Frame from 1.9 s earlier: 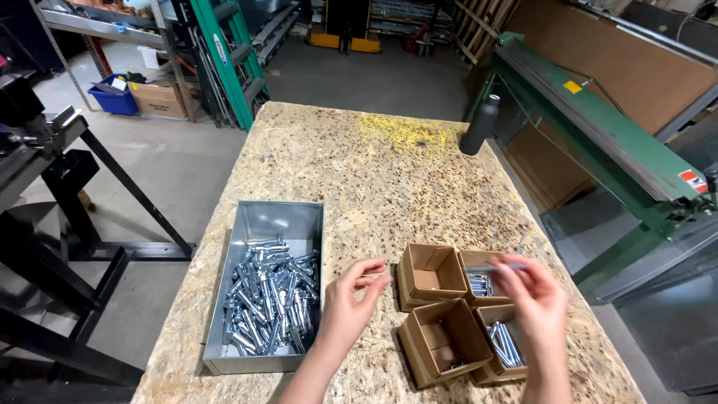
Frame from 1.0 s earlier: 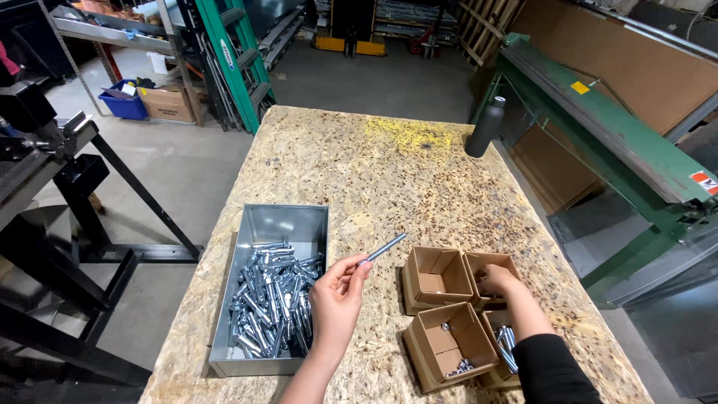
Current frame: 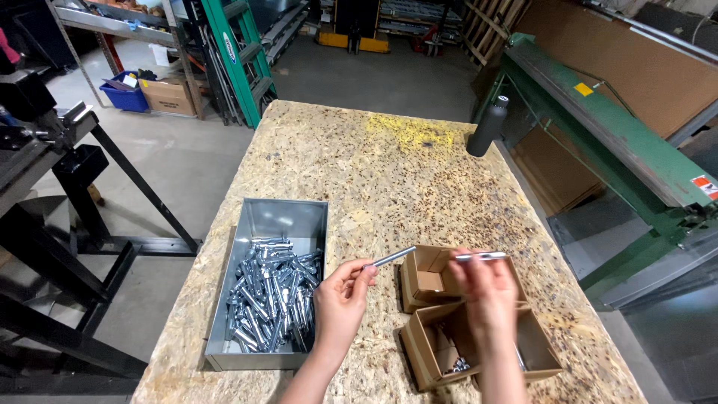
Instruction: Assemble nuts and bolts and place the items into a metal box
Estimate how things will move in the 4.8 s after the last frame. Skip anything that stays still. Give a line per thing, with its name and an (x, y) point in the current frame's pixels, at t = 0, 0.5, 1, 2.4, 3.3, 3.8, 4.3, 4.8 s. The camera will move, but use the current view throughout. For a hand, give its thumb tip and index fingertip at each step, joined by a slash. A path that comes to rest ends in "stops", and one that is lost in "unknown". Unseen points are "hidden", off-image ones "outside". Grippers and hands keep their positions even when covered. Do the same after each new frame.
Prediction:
steel anchor bolt: (392, 257) (392, 257) (384, 266) (362, 257) (373, 265) (374, 265) (366, 260) (360, 258)
slotted metal sleeve: (480, 256) (439, 250) (405, 256) (382, 250) (391, 258) (389, 258) (378, 251) (374, 248)
flat steel washer: hidden hidden hidden hidden (430, 249) (408, 247) (391, 240) (389, 237)
left hand: (373, 274)/(375, 262) (373, 273)/(375, 262) (385, 278)/(381, 257) (361, 266)/(359, 252) (371, 274)/(369, 259) (369, 275)/(365, 260) (360, 273)/(366, 263) (353, 267)/(356, 255)
right hand: (468, 259)/(469, 251) (427, 255)/(431, 245) (396, 265)/(394, 254) (432, 294)/(429, 293) (433, 256)/(437, 251) (407, 263)/(414, 257) (452, 275)/(463, 276) (440, 339)/(436, 334)

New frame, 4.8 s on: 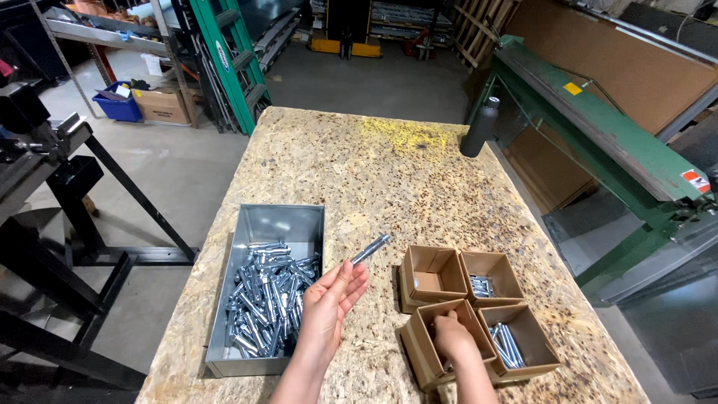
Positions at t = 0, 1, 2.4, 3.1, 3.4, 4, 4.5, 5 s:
steel anchor bolt: (357, 259) (358, 261) (371, 273) (379, 275) (381, 266) (367, 261) (362, 258) (360, 254)
slotted metal sleeve: (370, 249) (373, 251) (388, 268) (397, 270) (400, 262) (386, 257) (380, 256) (376, 253)
flat steel washer: (385, 238) (389, 240) (406, 261) (416, 266) (421, 257) (406, 253) (400, 252) (398, 251)
small hex nut: hidden hidden (412, 260) (420, 264) (426, 255) (410, 252) (404, 250) (401, 248)
left hand: (350, 268)/(353, 257) (350, 270)/(352, 255) (365, 280)/(365, 266) (375, 283)/(375, 266) (375, 271)/(373, 258) (359, 268)/(361, 254) (357, 265)/(356, 251) (353, 260)/(354, 247)
right hand: (439, 338)/(435, 333) (441, 358)/(437, 354) (415, 269)/(412, 250) (421, 267)/(414, 256) (424, 247)/(423, 274) (412, 250)/(405, 261) (405, 248)/(402, 263) (404, 247)/(395, 250)

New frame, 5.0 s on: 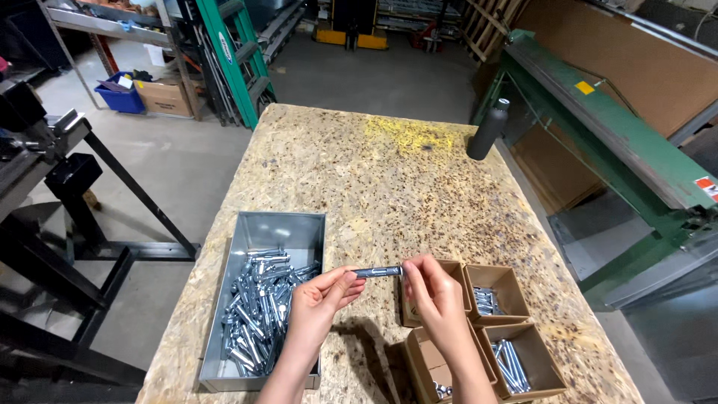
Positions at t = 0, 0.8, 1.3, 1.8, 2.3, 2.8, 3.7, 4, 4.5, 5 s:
steel anchor bolt: (361, 273) (358, 276) (355, 283) (370, 297) (302, 269) hidden hidden hidden hidden hidden
slotted metal sleeve: (378, 272) (377, 274) (376, 280) (390, 296) (311, 259) hidden hidden hidden hidden hidden
flat steel washer: (401, 270) (399, 271) (398, 276) (413, 294) (320, 245) hidden hidden hidden hidden hidden
small hex nut: (404, 270) (403, 272) (402, 276) (415, 287) (323, 243) hidden hidden hidden hidden hidden
steel anchor bolt: hidden hidden hidden hidden hidden hidden (501, 347) (517, 322) (394, 308) (384, 294)
left hand: (354, 280)/(355, 264) (351, 287)/(353, 269) (351, 286)/(352, 274) (369, 305)/(370, 289) (308, 285)/(309, 292) (266, 281)/(248, 278) (359, 299)/(358, 277) (371, 304)/(372, 282) (384, 322)/(389, 308) (359, 305)/(361, 293)
right hand: (407, 270)/(397, 272) (415, 281)/(405, 279) (407, 280)/(397, 302) (420, 285)/(404, 296) (424, 291)/(415, 290) (479, 317)/(475, 321) (510, 363)/(507, 358) (523, 346)/(516, 334) (412, 315)/(396, 305) (481, 297)/(475, 293)

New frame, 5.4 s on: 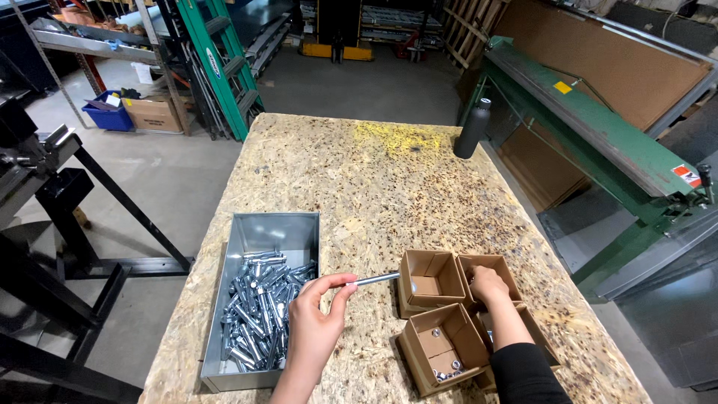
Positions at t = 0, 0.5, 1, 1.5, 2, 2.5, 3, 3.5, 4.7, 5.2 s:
steel anchor bolt: (376, 278) (378, 278) (393, 276) (379, 279) (355, 264) (350, 266) (351, 268) (380, 281) (364, 276) (365, 276)
slotted metal sleeve: hidden (484, 256) (441, 264) (399, 266) (368, 250) (363, 252) (365, 254) (394, 269) (377, 261) (377, 262)
flat steel washer: hidden hidden hidden hidden hidden hidden (417, 282) (416, 252) (390, 247) (391, 249)
left hand: (350, 288)/(355, 278) (355, 289)/(358, 279) (369, 293)/(373, 280) (376, 292)/(375, 276) (348, 276)/(347, 261) (341, 274)/(343, 264) (346, 278)/(345, 265) (371, 291)/(372, 281) (356, 286)/(358, 273) (358, 287)/(359, 274)
right hand: (475, 283)/(468, 278) (472, 274)/(473, 268) (429, 273)/(428, 260) (383, 285)/(377, 277) (448, 287)/(438, 289) (416, 289)/(420, 282) (421, 290)/(421, 285) (421, 257)/(420, 247) (440, 335)/(440, 335) (438, 354)/(423, 350)

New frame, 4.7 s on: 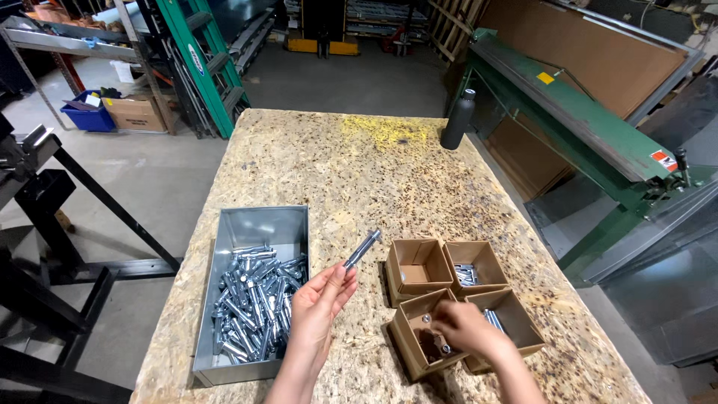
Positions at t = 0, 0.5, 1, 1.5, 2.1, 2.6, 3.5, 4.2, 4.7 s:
slotted metal sleeve: (362, 249) (363, 250) (365, 250) (374, 264) (376, 264) (374, 263) (365, 259) (376, 268) (371, 266)
flat steel washer: (375, 235) (376, 236) (378, 237) (392, 252) (394, 253) (392, 255) (383, 251) (395, 263) (389, 259)
small hex nut: hidden hidden hidden (414, 248) (400, 251) (396, 253) (387, 249) (400, 262) (396, 258)
right hand: (428, 320)/(428, 320) (427, 340)/(413, 337) (438, 345)/(431, 345) (418, 257)/(408, 243) (402, 258)/(388, 244) (390, 248)/(387, 254) (386, 235)/(394, 262) (390, 236)/(393, 263) (396, 246)/(389, 269)

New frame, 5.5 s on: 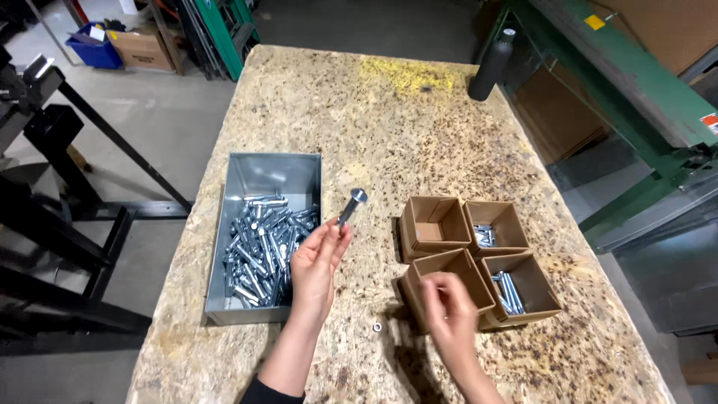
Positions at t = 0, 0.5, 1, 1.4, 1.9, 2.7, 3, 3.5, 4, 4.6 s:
steel anchor bolt: (342, 220) (340, 221) (339, 222) (348, 220) (356, 218) (358, 220) (351, 220) (357, 221) stops
slotted metal sleeve: (350, 208) (348, 209) (346, 209) (359, 208) (374, 207) (377, 211) (371, 211) (377, 213) (379, 215) (379, 220)
flat steel washer: (359, 195) (357, 194) (357, 193) (373, 195) (393, 197) (397, 202) (391, 202) (399, 207) (400, 210) (401, 214)
small hex nut: (377, 327) (377, 327) (379, 327) (406, 240) (399, 194) (401, 199) (397, 200) (404, 204) (405, 208) (406, 213)
left hand: (337, 234)/(341, 222) (334, 233)/(336, 219) (333, 234)/(333, 221) (341, 229)/(342, 219) (349, 223)/(349, 212) (351, 224)/(350, 213) (346, 224)/(345, 212) (350, 228)/(353, 215) (351, 231)/(353, 215) (353, 234)/(351, 217)
right hand: (420, 288)/(414, 290) (361, 399)/(349, 360) (396, 357)/(367, 321) (404, 254)/(399, 240) (398, 196)/(396, 179) (400, 202)/(393, 195) (409, 205)/(398, 195) (408, 210)/(399, 194) (402, 205)/(399, 218) (404, 194)/(422, 234)

